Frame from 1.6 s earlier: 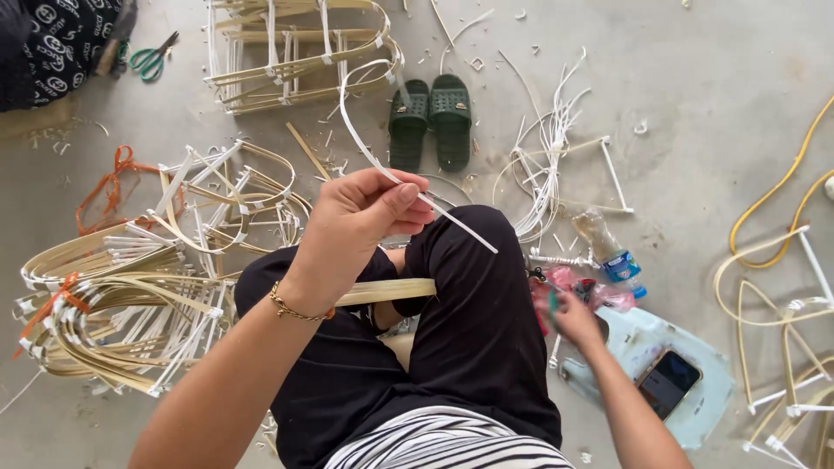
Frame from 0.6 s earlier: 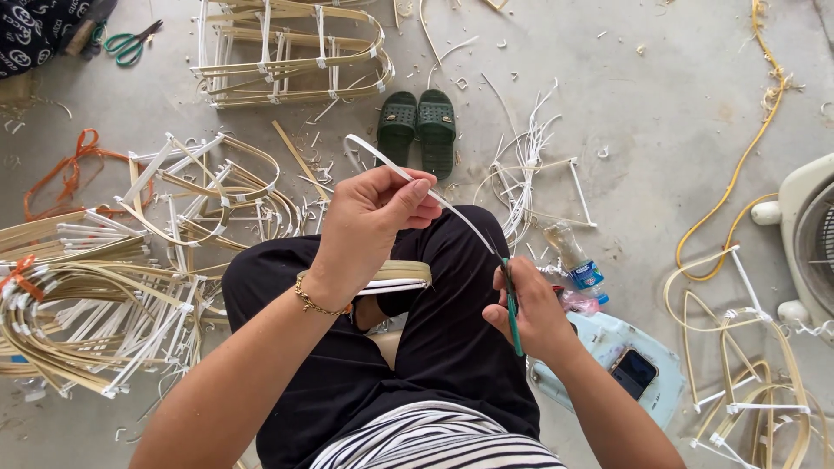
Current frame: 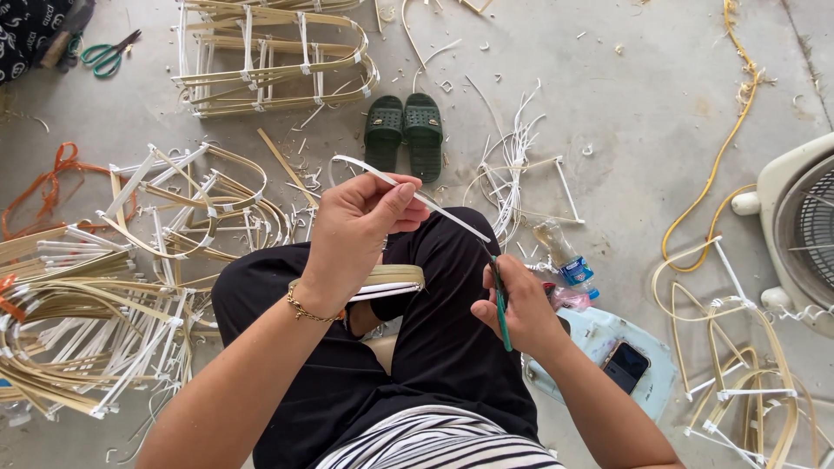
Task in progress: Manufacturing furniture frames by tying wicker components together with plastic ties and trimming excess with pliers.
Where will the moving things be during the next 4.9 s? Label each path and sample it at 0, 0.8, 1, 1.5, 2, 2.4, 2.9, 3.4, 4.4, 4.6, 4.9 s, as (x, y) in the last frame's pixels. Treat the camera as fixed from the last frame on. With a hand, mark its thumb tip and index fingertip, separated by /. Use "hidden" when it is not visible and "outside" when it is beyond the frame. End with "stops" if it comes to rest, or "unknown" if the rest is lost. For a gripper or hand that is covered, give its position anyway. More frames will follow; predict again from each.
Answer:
white plastic binding strip: (397, 186) (359, 205) (340, 202) (321, 175) (409, 224) (386, 217) (538, 103) (512, 230) (405, 203) (373, 215) (380, 246)
green-handled scissors: (499, 297) (483, 291) (475, 283) (560, 293) hidden hidden hidden hidden hidden hidden hidden
left hand: (404, 185)/(418, 186) (355, 201)/(366, 202) (336, 198)/(346, 198) (301, 210)/(303, 204) (267, 255)/(260, 254) (107, 312)/(92, 307) (218, 252)/(192, 233) (379, 291)/(377, 260) (387, 302)/(393, 273) (389, 303)/(383, 277) (390, 300)/(388, 285)
right hand: (469, 306)/(492, 286) (442, 305)/(474, 292) (438, 294)/(469, 294) (492, 250)/(494, 236) (554, 214)/(547, 204) (618, 152)/(619, 158) (740, 152)/(718, 153) (493, 251)/(501, 230) (394, 251)/(402, 244) (395, 263)/(398, 268) (409, 264)/(417, 264)

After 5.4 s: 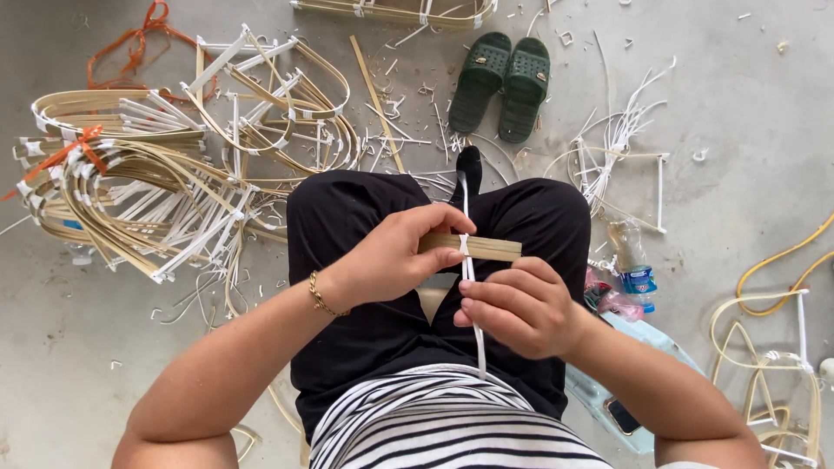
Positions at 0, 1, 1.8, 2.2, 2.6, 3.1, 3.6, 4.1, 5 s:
white plastic binding strip: (469, 280) (522, 152) (531, 145) (478, 228) (508, 217) (537, 211) (410, 221) (473, 215) (398, 180)
left hand: (460, 256)/(463, 244) (453, 272)/(462, 249) (456, 282)/(467, 256) (459, 276)/(465, 259) (466, 289)/(471, 253) (459, 272)/(463, 251) (464, 287)/(472, 257) (461, 271)/(463, 249) (446, 279)/(450, 255)
right hand: (456, 324)/(466, 311) (498, 265)/(499, 263) (541, 121)/(540, 142) (467, 281)/(454, 293) (479, 208)/(483, 214) (471, 293)/(470, 292) (470, 210)/(473, 222) (493, 284)/(487, 279) (416, 215)/(426, 212)

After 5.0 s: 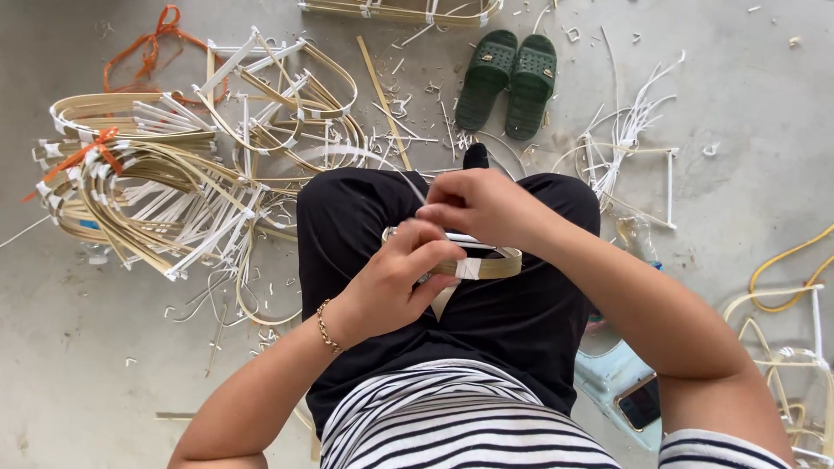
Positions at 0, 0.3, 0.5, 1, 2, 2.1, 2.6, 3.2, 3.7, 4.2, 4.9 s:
white plastic binding strip: (407, 182) (365, 215) (475, 267) (563, 320) (475, 188) (452, 256) (602, 238) (699, 303) (601, 253) (579, 194) (464, 261)
left hand: (456, 281)/(459, 257) (458, 277)/(463, 250) (460, 276)/(474, 257) (460, 274)/(468, 262) (468, 276)/(482, 252) (461, 271)/(465, 255) (475, 287)/(483, 258) (483, 279)/(478, 256) (489, 285)/(472, 248) (492, 280)/(469, 245) (463, 252)/(446, 220)
right hand: (425, 217)/(435, 213) (469, 300)/(462, 299) (453, 279)/(441, 291) (497, 284)/(506, 277) (529, 209)/(534, 211) (503, 274)/(508, 273) (554, 213)/(550, 209) (705, 139)/(704, 122) (499, 235)/(501, 225) (487, 251)/(484, 238) (481, 330)/(488, 323)

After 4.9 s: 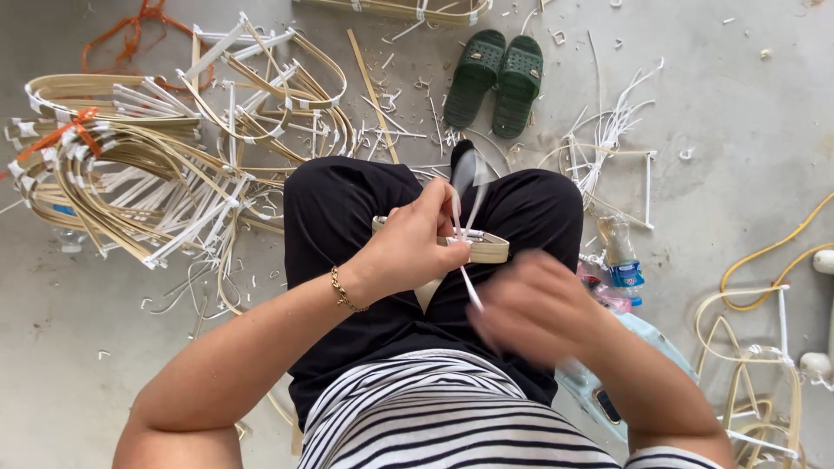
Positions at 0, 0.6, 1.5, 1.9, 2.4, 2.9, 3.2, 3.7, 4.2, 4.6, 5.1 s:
white plastic binding strip: (463, 254) (479, 323) (603, 302) (572, 334) (660, 230) (441, 135) (460, 210) (483, 161) (484, 229) (486, 234) (462, 227)
U-shaped wicker frame with white crossbars: (453, 245) (451, 235) (481, 248) (479, 259) (468, 231) (512, 218) (502, 221) (504, 214) (560, 249) (575, 266) (509, 257)
left hand: (461, 245)/(445, 213) (465, 247)/(454, 217) (481, 263)/(496, 225) (469, 270)/(485, 248) (447, 170)/(475, 150) (434, 204)/(440, 205) (432, 210)/(444, 207) (443, 219)/(452, 215) (451, 222)/(459, 214) (458, 223)/(466, 220) (454, 223)/(460, 222)
right hand: (479, 323)/(488, 316) (456, 285)/(465, 280) (532, 243)/(543, 232) (525, 325)/(512, 300) (599, 196)/(579, 181) (422, 191)/(414, 148) (501, 230)/(488, 207) (530, 234)/(519, 225) (459, 244)/(466, 240) (464, 232)/(467, 226) (474, 216)/(475, 194)

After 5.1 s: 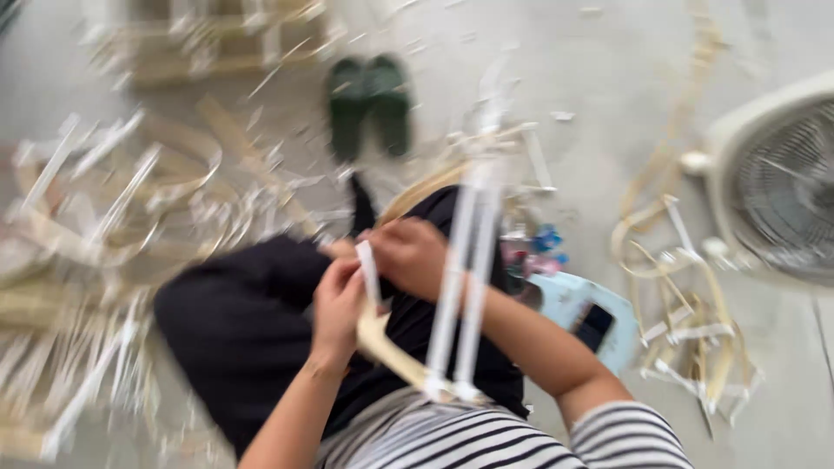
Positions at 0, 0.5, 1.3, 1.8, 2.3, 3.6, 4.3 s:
white plastic binding strip: (369, 271) (335, 277) (353, 259) (399, 278) (405, 303) (432, 269) (482, 272)
green-handled scissors: hidden (527, 281) (527, 281) (527, 281) (527, 281) (527, 281) (508, 297)
U-shaped wicker frame with white crossbars: (424, 280) (388, 276) (421, 267) (366, 251) (395, 255) (321, 325) (402, 251)
left hand: (362, 268)/(369, 264) (341, 274)/(342, 271) (351, 273)/(356, 271) (368, 270)/(376, 267) (370, 266)/(376, 270) (404, 308)/(422, 313) (417, 265)/(436, 267)
right hand: (372, 259)/(363, 239) (394, 256)/(389, 244) (371, 280)/(367, 268) (411, 264)/(400, 249) (384, 266)/(380, 254) (436, 322)/(436, 316) (491, 313)/(503, 298)

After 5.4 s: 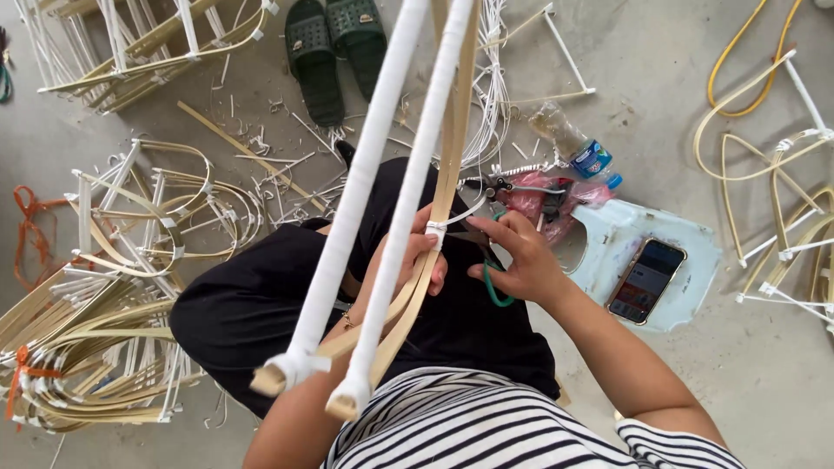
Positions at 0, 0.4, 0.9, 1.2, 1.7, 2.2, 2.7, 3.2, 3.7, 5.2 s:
green-handled scissors: (491, 261) (520, 226) (512, 224) (512, 224) (512, 224) (512, 224) (512, 224) (512, 224) hidden hidden
U-shaped wicker frame with white crossbars: (397, 221) (342, 234) (319, 229) (367, 212) (464, 196) (473, 200) (445, 183) (449, 218) (386, 189) (454, 189)
red-tipped metal trimming tool: hidden hidden (544, 190) (537, 194) (428, 189) (412, 216) (431, 180) (398, 248) (477, 223) (423, 195)
left hand: (433, 237)/(448, 204) (410, 232)/(421, 203) (373, 254)/(384, 218) (391, 250)/(400, 251) (396, 268)/(410, 243) (398, 271)/(410, 239) (404, 283)/(417, 268) (403, 283)/(413, 271) (325, 249)/(325, 219) (398, 283)/(412, 256)
right hand: (472, 277)/(469, 223) (498, 230)/(511, 198) (530, 216)/(538, 217) (543, 210)/(566, 199) (470, 193)/(465, 169) (444, 175)/(427, 145) (446, 206)/(423, 183) (416, 269)/(401, 251) (495, 251)/(473, 231) (456, 217)/(425, 202)

